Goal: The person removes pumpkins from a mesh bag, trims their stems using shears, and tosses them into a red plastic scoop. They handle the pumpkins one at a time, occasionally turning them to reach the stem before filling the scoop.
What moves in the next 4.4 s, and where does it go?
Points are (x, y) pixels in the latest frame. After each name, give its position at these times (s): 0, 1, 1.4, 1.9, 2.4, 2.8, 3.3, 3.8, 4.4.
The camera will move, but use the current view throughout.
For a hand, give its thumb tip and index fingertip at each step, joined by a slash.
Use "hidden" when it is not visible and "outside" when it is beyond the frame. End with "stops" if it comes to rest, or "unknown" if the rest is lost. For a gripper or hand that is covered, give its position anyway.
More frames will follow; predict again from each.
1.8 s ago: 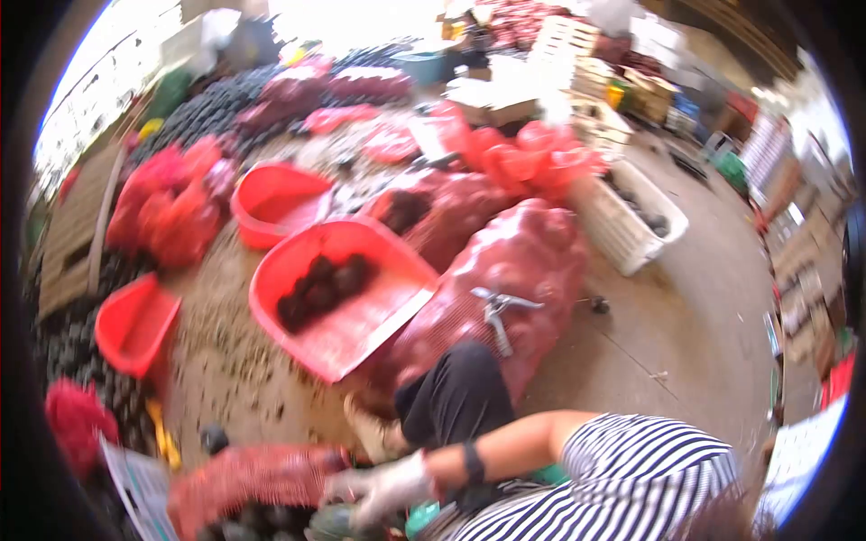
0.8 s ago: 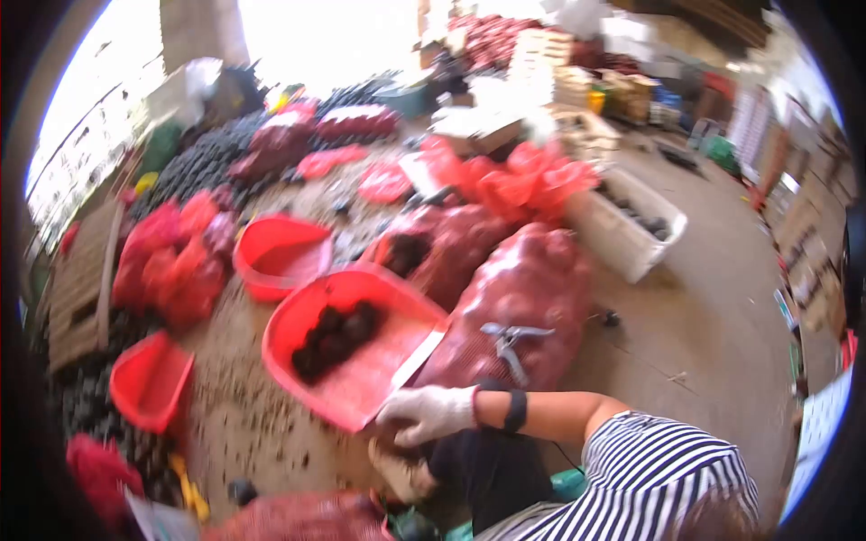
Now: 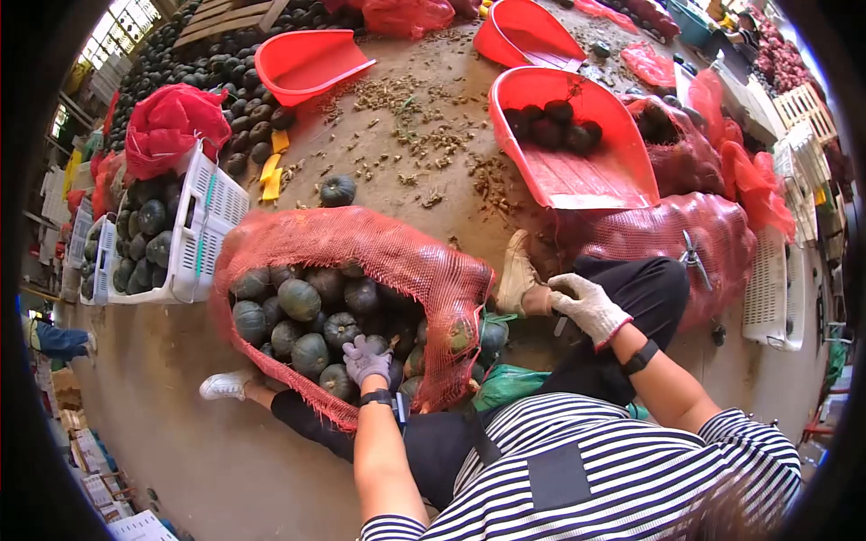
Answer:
metal shears: (693, 257) (694, 251) (624, 239) (495, 334) (532, 312) (611, 239) (562, 265) (533, 295) (535, 305)
dark green pumpkin: (374, 349) hidden hidden (439, 346) (471, 342) (590, 171) (584, 110) stops
dark green pumpkin: (337, 381) (337, 381) (337, 381) (337, 381) (337, 381) (337, 381) (336, 375) (405, 387) (481, 384)
left hand: (387, 352)/(360, 338) (582, 244)/(574, 236) (501, 265)/(520, 259) (431, 331)/(464, 323) (491, 321)/(509, 309) (407, 370)/(392, 359) (355, 382)/(313, 375) (340, 412)/(380, 356) (450, 365)/(482, 356)
right hand: (553, 298)/(552, 287) (692, 258)/(702, 261) (626, 262)/(624, 236) (526, 345)/(514, 326) (527, 319)/(516, 321) (626, 218)/(606, 214) (559, 253)/(549, 244) (520, 312)/(511, 288) (522, 326)/(524, 293)

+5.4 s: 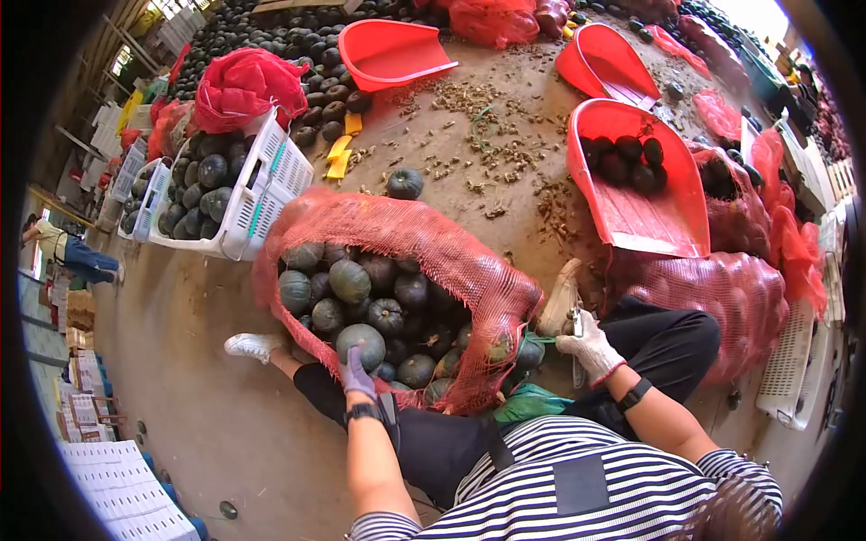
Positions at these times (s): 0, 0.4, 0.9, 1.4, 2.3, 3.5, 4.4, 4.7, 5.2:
metal shears: (576, 331) (575, 332) (558, 340) (577, 326) (537, 351) (638, 287) (583, 324) (585, 331) (590, 330)
dark green pumpkin: (360, 346) (412, 378) (486, 380) (224, 21) hidden hidden hidden hidden hidden
dark green pumpkin: hidden hidden hidden hidden (417, 368) (656, 233) (663, 189) stops
dark green pumpkin: (386, 316) (386, 316) (386, 316) (386, 316) (386, 316) (384, 317) (451, 348) (481, 384) (258, 105)
left hand: (351, 346)/(351, 342) (360, 385)/(408, 343) (448, 367)/(491, 356) (362, 286)/(370, 287) (388, 366)/(416, 349) (401, 323)/(372, 318) (431, 344)/(458, 330) (471, 378)/(488, 374) (182, 259)/(197, 223)
right hand: (560, 340)/(572, 315) (559, 343)/(566, 318) (551, 365)/(557, 330) (560, 338)/(573, 311) (536, 362)/(531, 339) (669, 267)/(647, 266) (582, 333)/(574, 316) (579, 336)/(575, 321) (580, 333)/(575, 325)

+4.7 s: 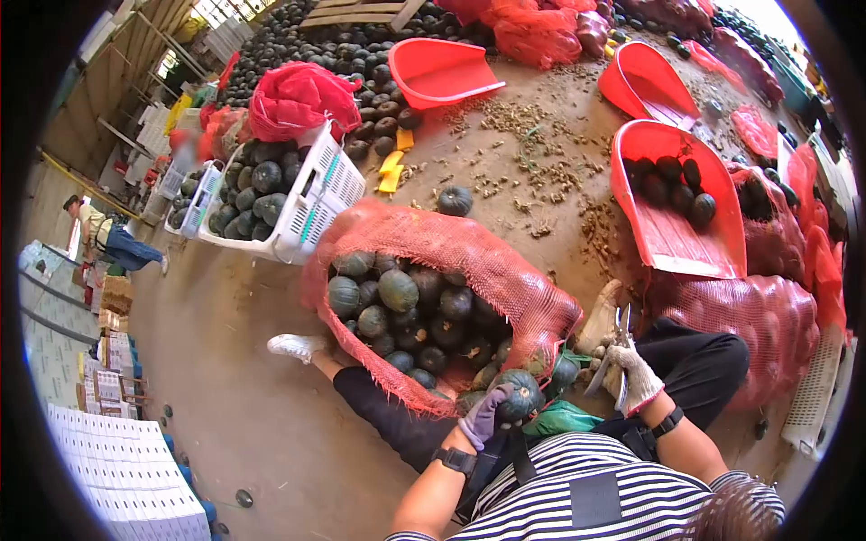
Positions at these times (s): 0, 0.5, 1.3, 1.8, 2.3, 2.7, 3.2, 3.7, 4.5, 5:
metal shears: (618, 349) (623, 348) (606, 345) (592, 359) (600, 357) (598, 360) (585, 377) (551, 410) (590, 389) (665, 317)
dark green pumpkin: (516, 395) (325, 124) hidden hidden hidden hidden hidden hidden hidden hidden
dark green pumpkin: hidden hidden (481, 403) (474, 391) (473, 392) (475, 398) (455, 480) (453, 416) (531, 386) (701, 229)
left hand: (507, 388)/(523, 386) (245, 254)/(260, 223) (485, 415)/(474, 395) (487, 409)/(461, 386) (487, 395)/(464, 371) (490, 407)/(467, 380) (423, 471)/(448, 446) (423, 430)/(465, 393) (531, 378)/(555, 373) (531, 397)/(497, 362)
right hand: (612, 353)/(610, 338) (614, 350)/(610, 343) (591, 355)/(594, 342) (579, 384)/(580, 357) (583, 378)/(589, 350) (583, 382)/(590, 354) (580, 396)/(579, 366) (565, 423)/(564, 403) (585, 380)/(561, 373) (668, 305)/(666, 300)

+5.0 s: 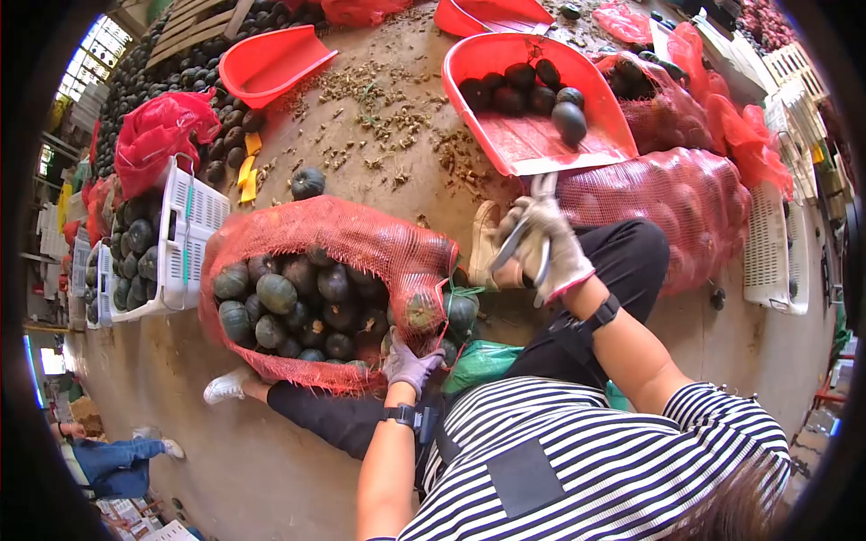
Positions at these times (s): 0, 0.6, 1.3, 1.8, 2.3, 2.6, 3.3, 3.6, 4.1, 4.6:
metal shears: (530, 223) (480, 348) (453, 355) (471, 347) (475, 328) (466, 363) (604, 218) (566, 247) (443, 343) (462, 349)
open red mesh bag of pumpkins: (329, 293) (328, 305) (321, 309) (317, 310) (317, 310) (318, 317) (333, 293) stops
dark green pumpkin: (568, 122) (543, 103) stops
dark green pumpkin: (421, 311) (421, 311) (421, 311) (421, 311) (421, 311) (421, 311) (421, 311) (438, 320) (395, 354) (408, 351)
left hand: (438, 351)/(391, 327) (431, 357)/(432, 352) (440, 364)/(434, 358) (434, 366)/(437, 366) (428, 381)/(429, 393) (422, 388)/(425, 399) (413, 327)/(388, 322) (452, 319)/(423, 304) (344, 367)/(382, 325) (350, 361)/(395, 320)
right hand: (527, 209)/(526, 204) (505, 361)/(480, 343) (464, 373)/(461, 366) (489, 362)/(487, 360) (499, 350)/(487, 349) (468, 370)/(469, 368) (644, 212)/(612, 192) (556, 255)/(545, 232) (466, 352)/(457, 335) (466, 367)/(459, 348)

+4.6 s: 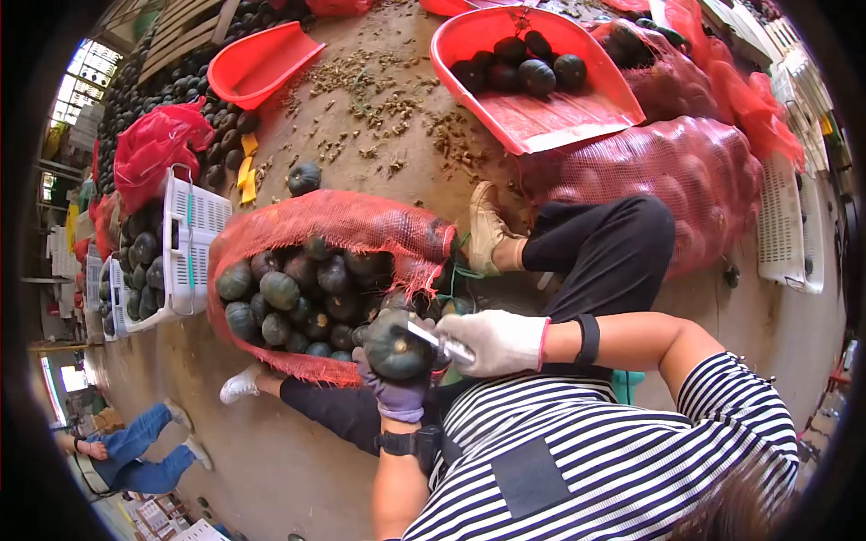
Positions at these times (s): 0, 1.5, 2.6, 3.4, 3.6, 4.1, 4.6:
metal shears: (444, 344) (698, 301) hidden (631, 331) (631, 331) (622, 324) (614, 355)
dark green pumpkin: (401, 344) (570, 64) stops
dark green pumpkin: (467, 294) (467, 294) (559, 279) (533, 299) (504, 272) (519, 263) (524, 266)
left hand: (342, 356)/(385, 313) (336, 335)/(361, 324) (325, 369)/(348, 346) (517, 282)/(553, 259) (477, 272)/(537, 235) (466, 259)/(528, 227) (465, 268)/(512, 223)
right hand: (457, 360)/(450, 339) (686, 298)/(699, 289) (585, 264)/(547, 264) (637, 291)/(628, 278) (617, 342)/(634, 334) (608, 342)/(627, 325) (613, 357)/(607, 337)

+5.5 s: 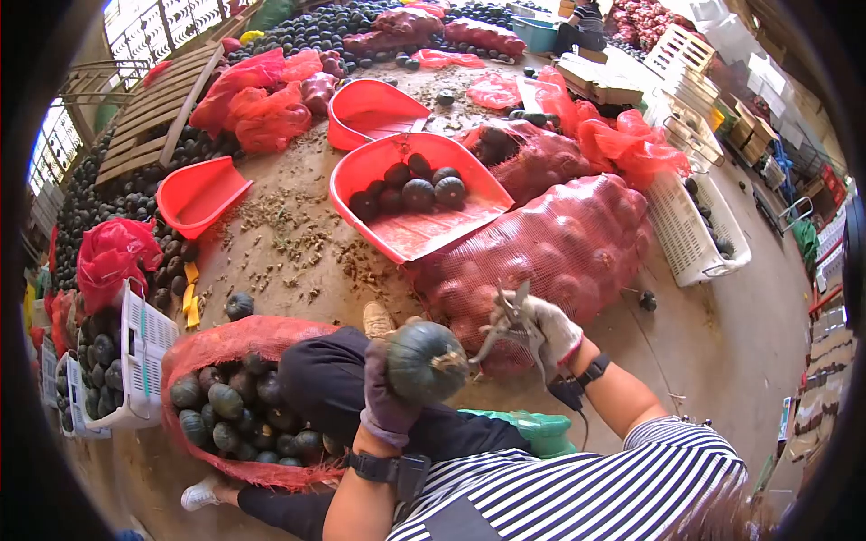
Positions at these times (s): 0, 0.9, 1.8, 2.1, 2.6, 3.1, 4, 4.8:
metal shears: (514, 325) (428, 336) (447, 351) (443, 204) (332, 285) (374, 299) (353, 347) (381, 299)
dark green pumpkin: (425, 361) (338, 359) (403, 318) (410, 203) (375, 208) stops
dark green pumpkin: hidden hidden hidden hidden (371, 445) (353, 441) (350, 412) hidden
left hand: (375, 350)/(414, 328) (296, 370)/(329, 328) (378, 361)/(364, 323) (235, 412)/(235, 394) (354, 469)/(337, 459) (326, 429)/(350, 418) (340, 421)/(338, 401) (317, 409)/(319, 397)
right hand: (522, 302)/(500, 299) (420, 362)/(414, 333) (436, 312)/(418, 314) (438, 178)/(429, 175) (350, 304)/(347, 274) (373, 315)/(374, 308) (357, 377)/(363, 366) (373, 314)/(383, 311)

